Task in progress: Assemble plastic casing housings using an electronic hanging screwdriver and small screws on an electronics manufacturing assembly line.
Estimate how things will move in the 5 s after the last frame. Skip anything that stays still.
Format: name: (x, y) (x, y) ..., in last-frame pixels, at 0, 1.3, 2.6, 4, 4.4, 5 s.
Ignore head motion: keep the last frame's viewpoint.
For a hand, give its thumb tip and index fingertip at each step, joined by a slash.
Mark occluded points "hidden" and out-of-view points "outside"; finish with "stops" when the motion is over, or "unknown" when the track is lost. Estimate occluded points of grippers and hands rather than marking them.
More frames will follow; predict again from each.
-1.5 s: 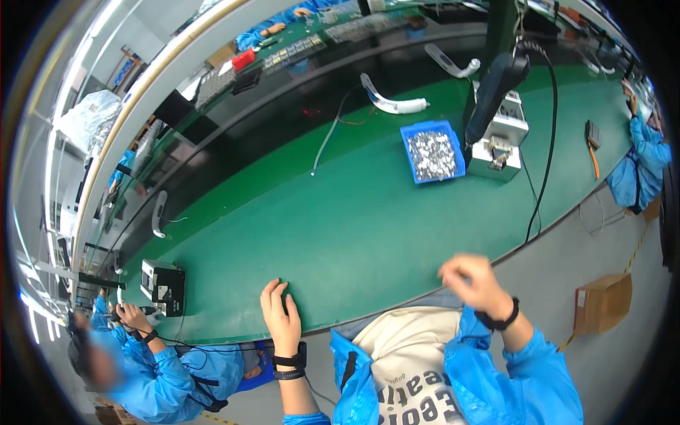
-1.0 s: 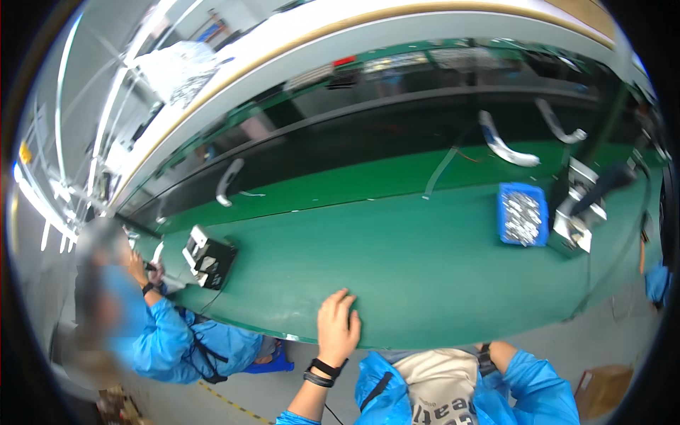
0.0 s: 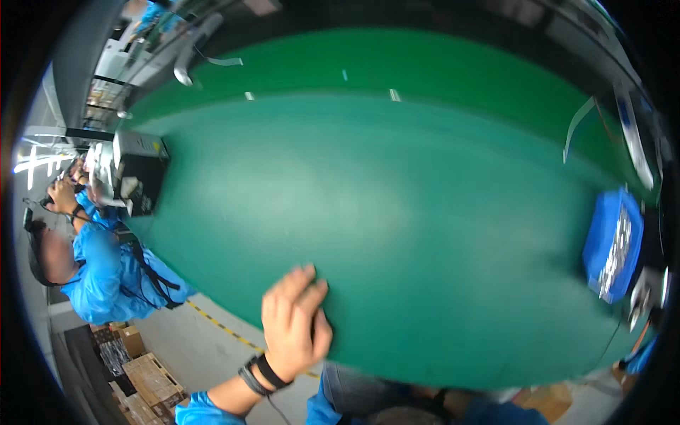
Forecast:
left hand: (313, 312)/(317, 285) (408, 381)/(410, 368) (450, 371)/(451, 367) (462, 335)/(459, 331) (521, 325)/(518, 318) (496, 304)/(494, 291)
right hand: (413, 374)/(407, 369) (406, 331)/(406, 331) (446, 241)/(449, 240) (543, 339)/(536, 340) (525, 334)/(521, 335) (531, 327)/(528, 326)

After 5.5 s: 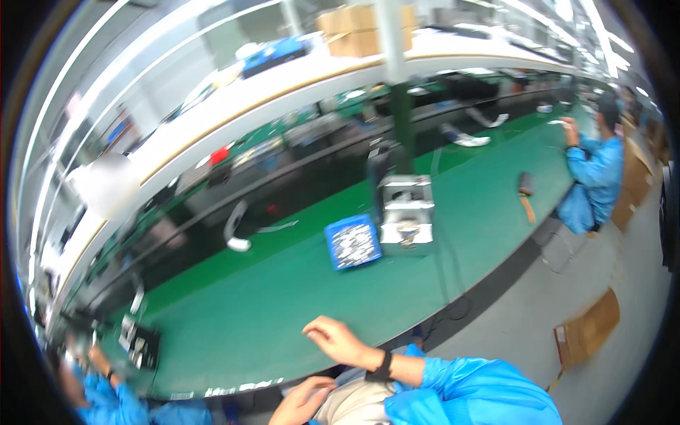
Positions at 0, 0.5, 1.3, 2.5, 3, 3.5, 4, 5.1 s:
black hanging electric screwdriver: (377, 175) (377, 175) (377, 175) (377, 175) (377, 175) (377, 175) (377, 175) (400, 186)
white curved plastic casing with wires: (232, 226) (232, 226) (232, 226) (293, 226) (275, 287) (303, 298) (323, 301) (292, 295)
small metal clip: hidden hidden hidden (299, 285) (307, 282) (274, 294) (282, 307) hidden
left hand: (325, 389)/(331, 384) (277, 284)/(284, 293) (288, 288)/(291, 298) (278, 229)/(274, 227) (231, 276)/(227, 257) (270, 304)/(255, 274) (296, 315)/(276, 284) (271, 272)/(270, 260)
right hand: (312, 334)/(308, 330) (289, 289)/(286, 284) (291, 292)/(289, 289) (302, 285)/(303, 288) (309, 281)/(310, 285) (278, 292)/(280, 293) (287, 304)/(290, 306) (394, 188)/(399, 175)

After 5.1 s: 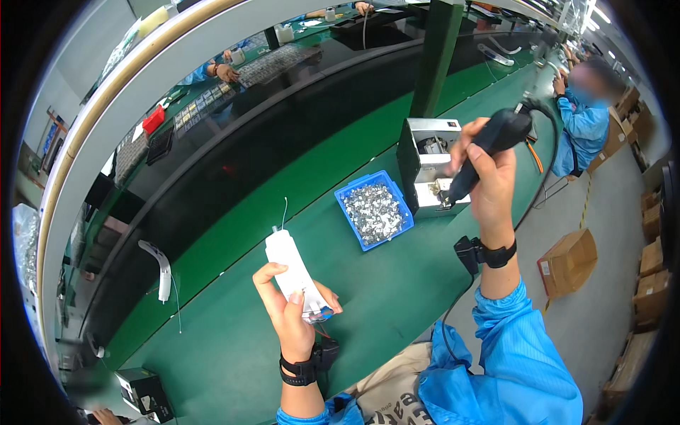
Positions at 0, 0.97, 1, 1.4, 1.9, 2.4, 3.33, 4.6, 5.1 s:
black hanging electric screwdriver: (489, 149) (499, 168) (495, 172) (390, 216) (335, 233) (346, 197) (489, 183) (486, 170) (530, 231)
white curved plastic casing with wires: (294, 274) (317, 246) (316, 247) (316, 251) (309, 261) (307, 248) (323, 252) (292, 278) (302, 278)
left hand: (295, 287)/(283, 264) (328, 258)/(312, 229) (330, 259)/(314, 229) (331, 257)/(314, 229) (326, 258)/(310, 228) (323, 254)/(304, 224) (334, 266)/(318, 238) (312, 284)/(290, 253) (333, 289)/(307, 256)
right hand: (467, 146)/(468, 126) (571, 164)/(479, 154) (578, 170)/(478, 157) (592, 224)/(368, 189) (567, 236)/(308, 212) (549, 208)/(314, 206) (568, 215)/(408, 187) (533, 173)/(470, 163) (603, 232)/(523, 211)

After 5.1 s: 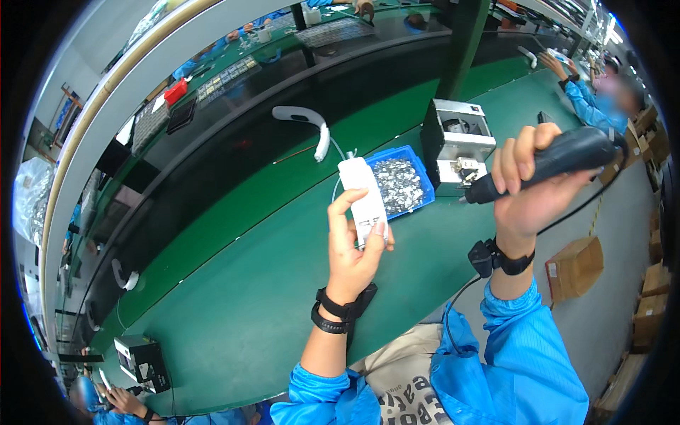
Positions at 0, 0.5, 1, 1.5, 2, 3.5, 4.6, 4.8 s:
black hanging electric screwdriver: (547, 163) (501, 199) (483, 201) (486, 200) (504, 206) (478, 126) stops
white curved plastic casing with wires: (363, 200) (365, 201) (364, 201) (368, 207) (383, 205) (372, 112) stops
white curved plastic casing with wires: (123, 279) (123, 279) (123, 279) (123, 279) (123, 279) (123, 279) (123, 279) (196, 208)
left hand: (380, 224)/(359, 191) (385, 229)/(365, 193) (385, 234)/(368, 196) (394, 237)/(370, 196) (401, 240)/(380, 199) (318, 229)/(321, 214) (235, 211)/(230, 196) (215, 215)/(204, 197)
right hand: (601, 170)/(541, 145) (581, 217)/(494, 180) (568, 216)/(465, 184) (565, 218)/(439, 195) (563, 224)/(453, 203) (395, 202)/(393, 187) (418, 182)/(412, 168) (409, 184)/(408, 175)

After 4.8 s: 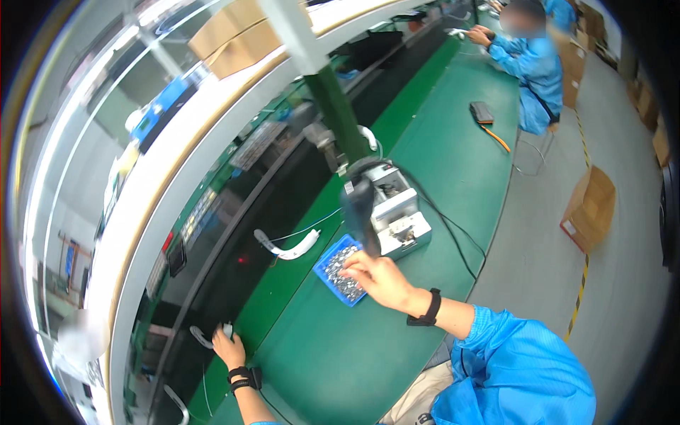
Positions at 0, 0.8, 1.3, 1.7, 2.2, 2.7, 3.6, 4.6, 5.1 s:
black hanging electric screwdriver: (361, 212) (361, 212) (361, 212) (361, 212) (370, 196) (401, 187) (324, 276) (269, 301) (271, 304)
white curved plastic casing with wires: (210, 340) (220, 341) (257, 357) (265, 352) (245, 351) (260, 327) (249, 342) (257, 343) (251, 350)
small metal clip: hidden (340, 303) (324, 360) (335, 354) hidden hidden hidden hidden hidden
left hand: (234, 335)/(219, 323) (250, 347)/(223, 329) (309, 360)/(310, 329) (328, 352)/(305, 327) (307, 343)/(293, 322) (303, 334)/(294, 313) (306, 323)/(300, 302) (308, 326)/(300, 304) (307, 328)/(299, 308)
right hand: (350, 270)/(348, 263) (346, 301)/(344, 302) (330, 356)/(333, 350) (337, 353)/(345, 345) (354, 221)/(360, 173) (378, 190)/(380, 186) (385, 251)/(285, 279) (327, 325)/(240, 324) (305, 289)/(241, 330)

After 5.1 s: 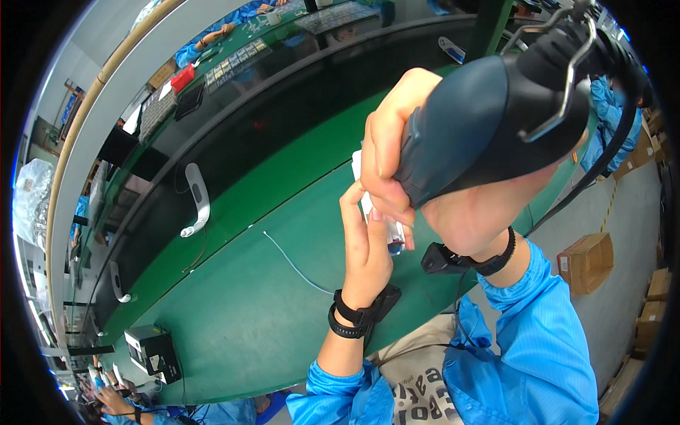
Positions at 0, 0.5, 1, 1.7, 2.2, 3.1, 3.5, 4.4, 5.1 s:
black hanging electric screwdriver: (483, 127) (601, 198) (569, 163) (580, 385) (547, 374) outside (585, 233) (647, 143) (647, 143)
white curved plastic casing with wires: (374, 199) (386, 244) (422, 326) (383, 291) (365, 284) (396, 286) (330, 326) (328, 170) (328, 170)
left hand: (377, 209)/(375, 180) (379, 231)/(377, 201) (380, 255)/(363, 219) (409, 263)/(397, 223) (404, 269)/(394, 229) (427, 279)/(425, 239) (351, 284)/(331, 249) (323, 244)/(322, 225) (338, 246)/(341, 231)
right hand: (602, 130)/(397, 148) (654, 211)/(582, 157) (599, 166)/(536, 145) unknown

